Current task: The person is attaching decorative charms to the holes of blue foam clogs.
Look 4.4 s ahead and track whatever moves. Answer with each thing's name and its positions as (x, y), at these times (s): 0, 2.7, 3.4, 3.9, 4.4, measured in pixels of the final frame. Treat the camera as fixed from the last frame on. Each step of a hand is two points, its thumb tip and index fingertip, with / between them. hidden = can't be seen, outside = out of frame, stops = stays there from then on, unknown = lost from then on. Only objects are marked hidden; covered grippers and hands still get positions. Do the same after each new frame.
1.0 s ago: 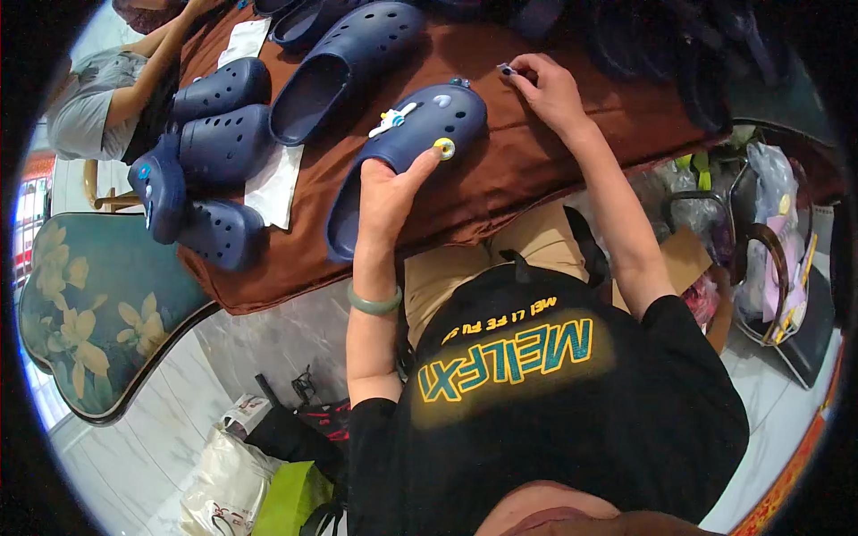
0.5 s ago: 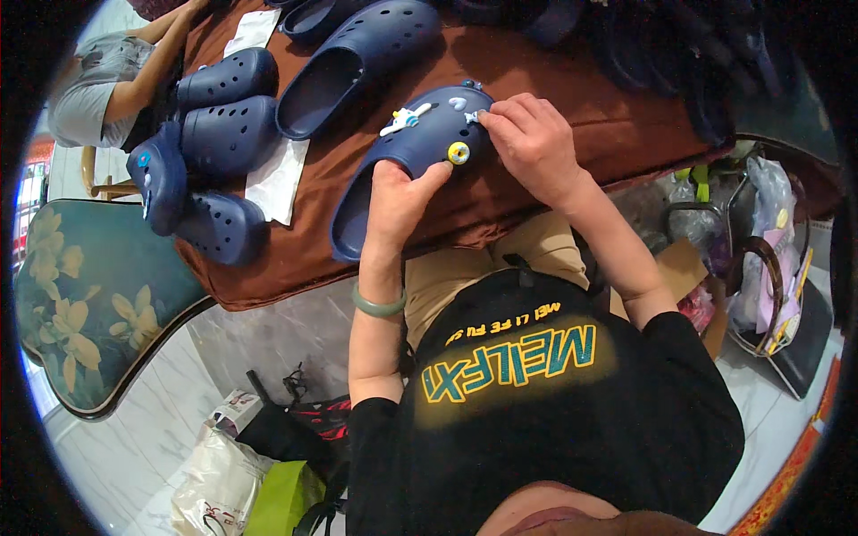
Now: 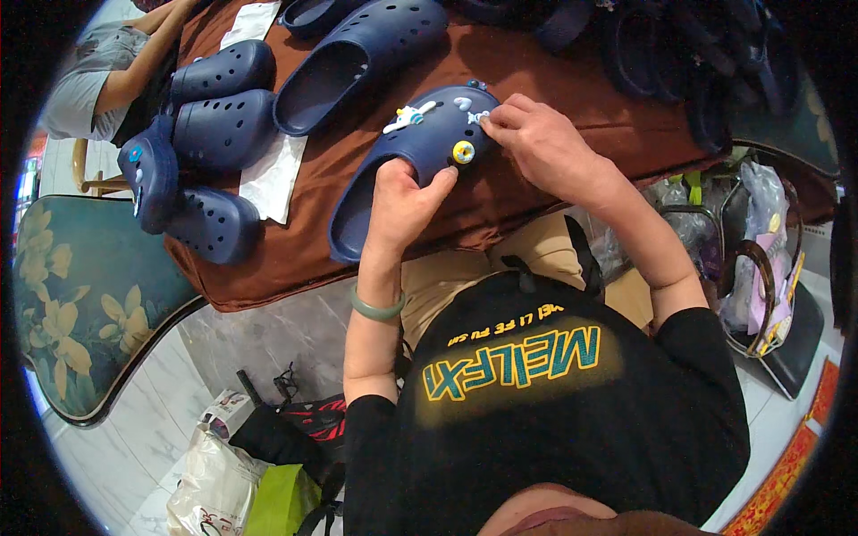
navy clog with white and yellow charms: (413, 153) (405, 234) (405, 154) (418, 150) (425, 144)
round yellow charm: (464, 151) (507, 159) (457, 159) (446, 161) (434, 167)
left hand: (451, 170)/(448, 150) (283, 443)/(282, 376) (435, 149)/(431, 178) (457, 168)/(441, 173) (442, 159)/(428, 150)
right hand: (509, 137)/(488, 121) (510, 171)/(506, 158) (464, 164)/(465, 155) (476, 196)/(458, 167) (504, 135)/(502, 106)

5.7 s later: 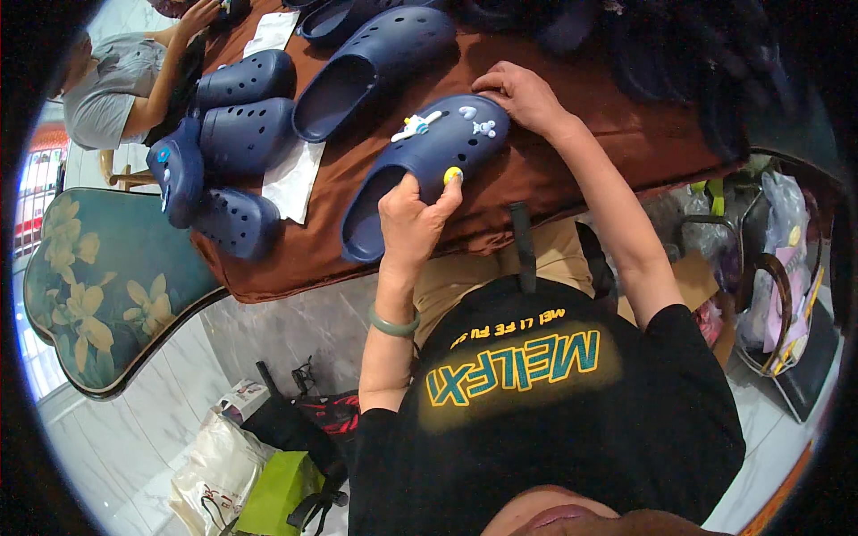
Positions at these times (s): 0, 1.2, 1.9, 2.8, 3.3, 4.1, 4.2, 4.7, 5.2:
navy clog with white and yellow charms: (425, 159) (417, 166) (464, 117) hidden hidden hidden hidden hidden hidden
round yellow charm: (453, 176) (454, 175) (474, 133) hidden hidden hidden hidden hidden hidden
small blue ring charm: hidden (453, 157) (468, 99) hidden hidden hidden hidden hidden hidden
left hand: (456, 178)/(435, 166) (457, 177)/(439, 182) (444, 169)/(459, 139) (519, 194)/(503, 161) (527, 201)/(515, 174) (529, 202)/(517, 181) (531, 205)/(520, 185) (531, 203)/(521, 186) (220, 160)/(224, 145)
right hand: (484, 95)/(481, 82) (486, 181)/(466, 161) (485, 255)/(502, 184) unknown

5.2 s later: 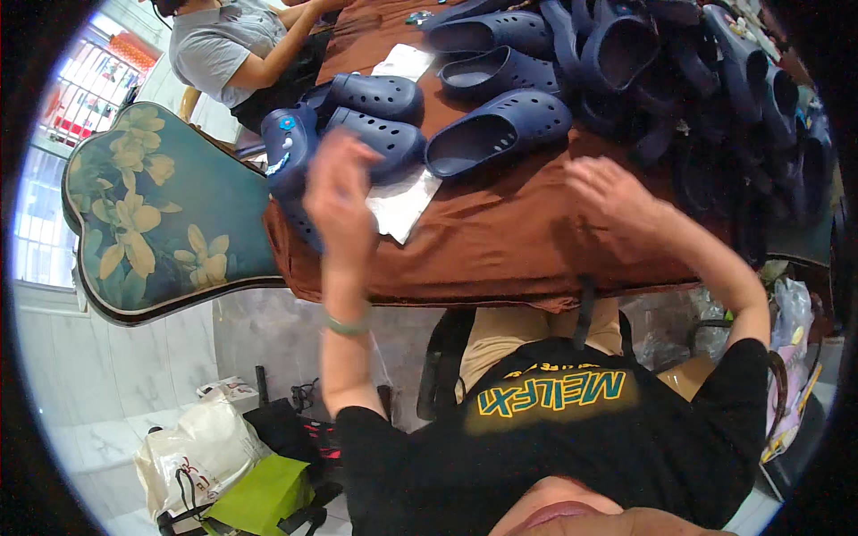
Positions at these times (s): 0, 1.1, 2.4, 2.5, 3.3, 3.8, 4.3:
navy clog with Alice and flower charms: (288, 150) (534, 246) (545, 263) (545, 263) (539, 224) stops
blue Alice banner charm: (277, 165) (277, 165) (277, 165) (277, 165) (277, 165) (579, 182) (595, 200)
left hand: (365, 154)/(372, 143) (519, 233)/(505, 226) (563, 250)/(566, 235) (561, 252)/(565, 234) (540, 206)/(541, 195) (545, 196)/(560, 190) (544, 191)/(567, 189)
right hand: (592, 201)/(578, 173) (615, 213)/(602, 191) (542, 220)/(540, 214) (536, 214)/(539, 210) (599, 155)/(608, 164) (581, 184)/(586, 165) (590, 186)/(593, 179)

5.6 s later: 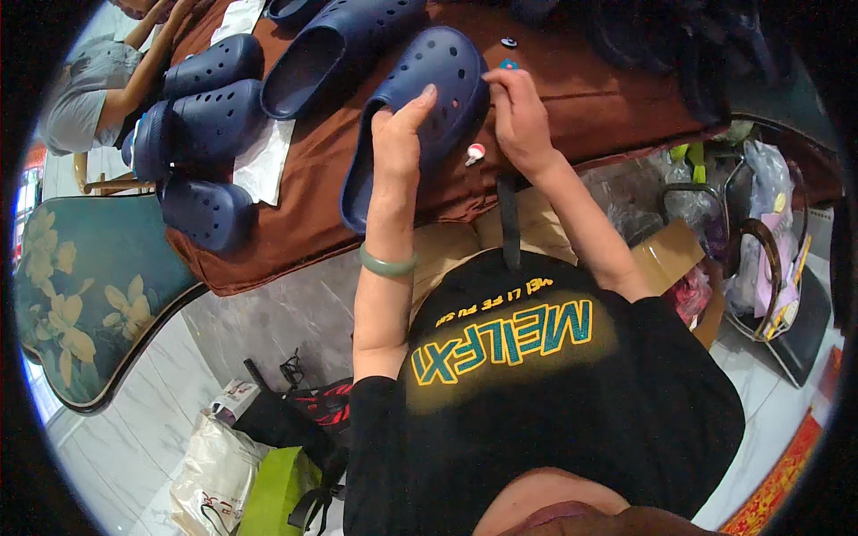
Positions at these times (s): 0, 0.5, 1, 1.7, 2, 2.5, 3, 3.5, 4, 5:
navy clog with Alice and flower charms: (420, 121) (418, 123) (400, 128) (398, 140) (395, 139) (400, 136) (394, 132) (399, 130) (399, 126) (385, 151)
blue Alice banner charm: hidden (560, 104) (554, 99) (459, 133) (461, 125) (443, 137) (436, 125) (430, 122) (442, 123) (449, 133)
red and white charm: (475, 154) (475, 154) (475, 154) (475, 154) (475, 154) (475, 154) (487, 126) (499, 100) (510, 76) (383, 112)
left hand: (435, 89)/(445, 82) (416, 119)/(421, 108) (417, 128)/(418, 105) (388, 107)/(424, 115) (381, 109)/(422, 110) (397, 114)/(417, 114) (430, 131)/(419, 116) (429, 135)/(414, 116) (430, 137)/(416, 110) (448, 149)/(434, 127)
right hand: (488, 93)/(488, 83) (515, 125)/(500, 113) (554, 105)/(553, 84) (465, 131)/(459, 123) (472, 128)/(467, 114) (452, 134)/(462, 128) (445, 126)/(455, 110) (481, 93)/(483, 85) (511, 82)/(514, 71) (388, 112)/(390, 105)

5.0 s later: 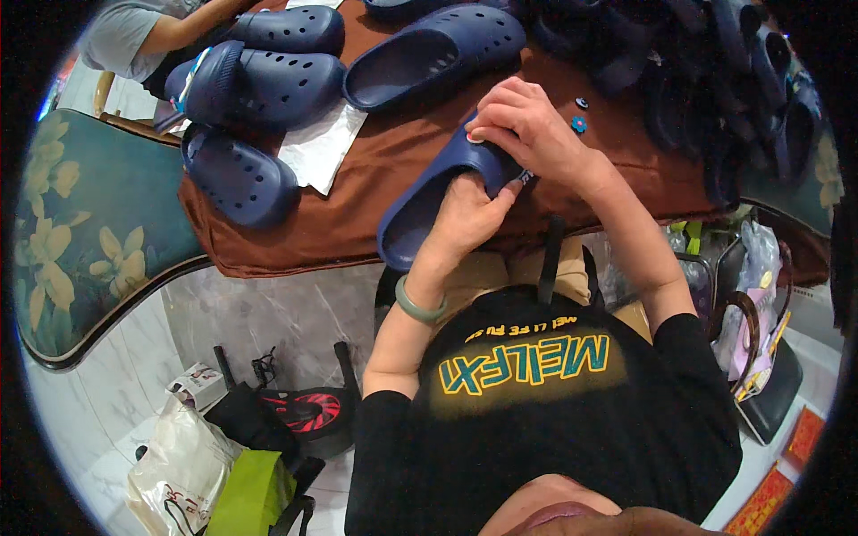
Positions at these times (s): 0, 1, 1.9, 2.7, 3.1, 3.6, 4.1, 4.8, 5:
navy clog with Alice and flower charms: (453, 172) (477, 161) (471, 162) (474, 162) (481, 161) (474, 162) (478, 165) stops
blue flower charm: (579, 125) (574, 127) (515, 104) (506, 110) (517, 107) (511, 114) (518, 113) stops
right hand: (478, 136)/(480, 130) (569, 128)/(572, 115) (517, 104)/(522, 109) (503, 117)/(492, 95) (525, 87)/(510, 83) (526, 130)/(517, 109) (520, 114)/(508, 97) (528, 108)/(518, 97) (547, 96)/(541, 94)

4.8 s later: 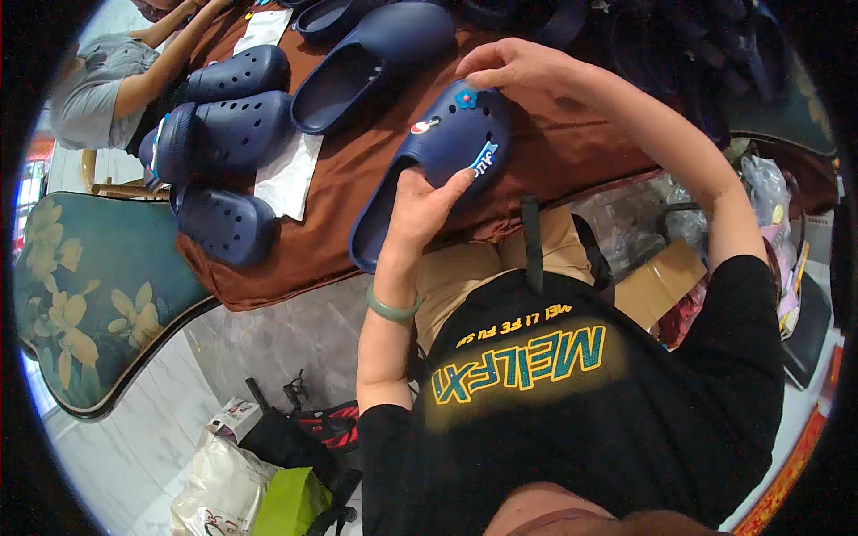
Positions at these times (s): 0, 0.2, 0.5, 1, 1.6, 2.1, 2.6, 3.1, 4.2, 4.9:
navy clog with Alice and flower charms: (434, 161) (435, 160) (433, 160) (430, 159) (432, 158) (428, 156) (478, 83) outside hidden outside
small pale heart charm: hidden hidden (529, 68) (515, 97) (483, 109) (491, 110) (509, 16) (509, 16) hidden hidden
left hand: (472, 173)/(458, 144) (473, 176)/(456, 144) (472, 179)/(454, 146) (471, 177)/(449, 143) (470, 175)/(455, 147) (467, 175)/(456, 143) (549, 144)/(537, 121) (530, 171)/(526, 144) (514, 180)/(516, 169) (513, 179)/(513, 168)
right hand: (472, 92)/(463, 83) (490, 75)/(486, 75) (530, 70)/(526, 60) (509, 105)/(504, 96) (477, 108)/(479, 79) (480, 112)/(482, 83) (509, 211)/(535, 146) outside unknown

